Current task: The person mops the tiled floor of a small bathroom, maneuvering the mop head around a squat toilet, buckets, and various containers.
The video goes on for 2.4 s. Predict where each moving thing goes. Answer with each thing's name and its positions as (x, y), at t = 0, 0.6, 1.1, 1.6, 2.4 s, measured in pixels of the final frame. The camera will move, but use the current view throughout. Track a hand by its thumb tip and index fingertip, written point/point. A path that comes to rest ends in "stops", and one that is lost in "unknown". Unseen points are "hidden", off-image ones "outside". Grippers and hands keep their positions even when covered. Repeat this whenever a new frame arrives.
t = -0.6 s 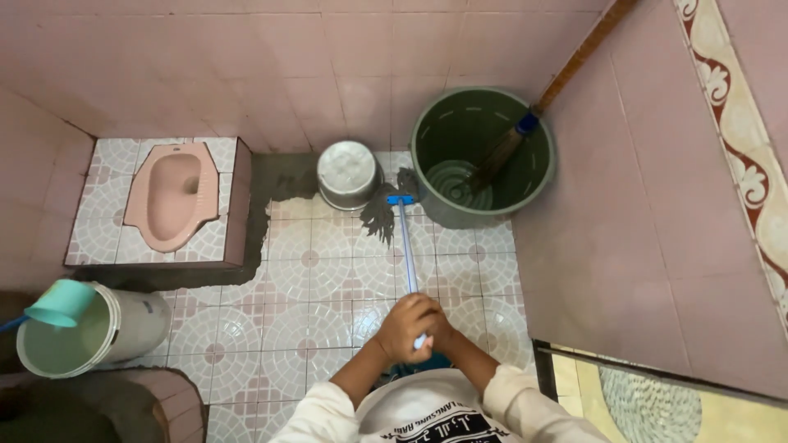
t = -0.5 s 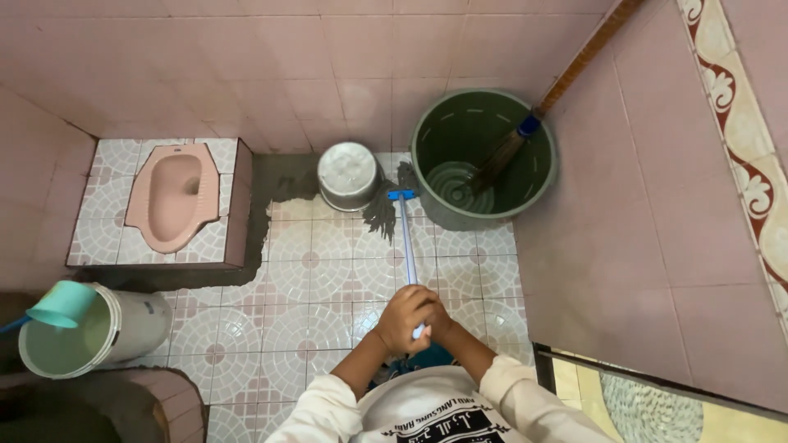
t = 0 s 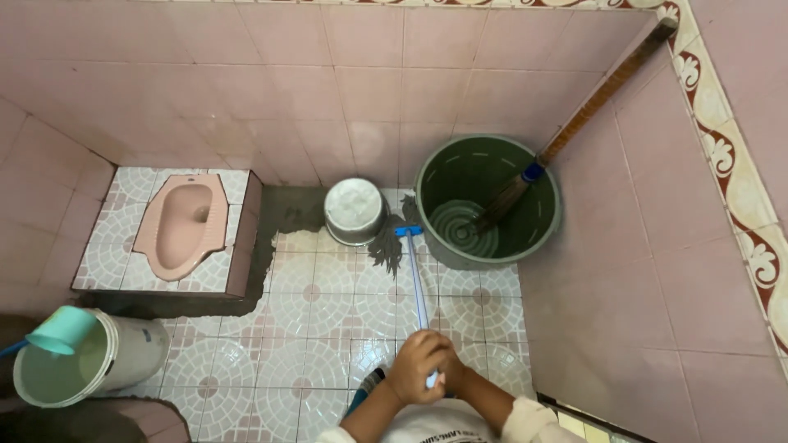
string mop with blue handle: (415, 272) (383, 345) outside outside outside
left hand: (441, 377)/(447, 355) outside outside outside outside
right hand: (416, 344)/(408, 333) (370, 433)/(370, 406) outside outside outside

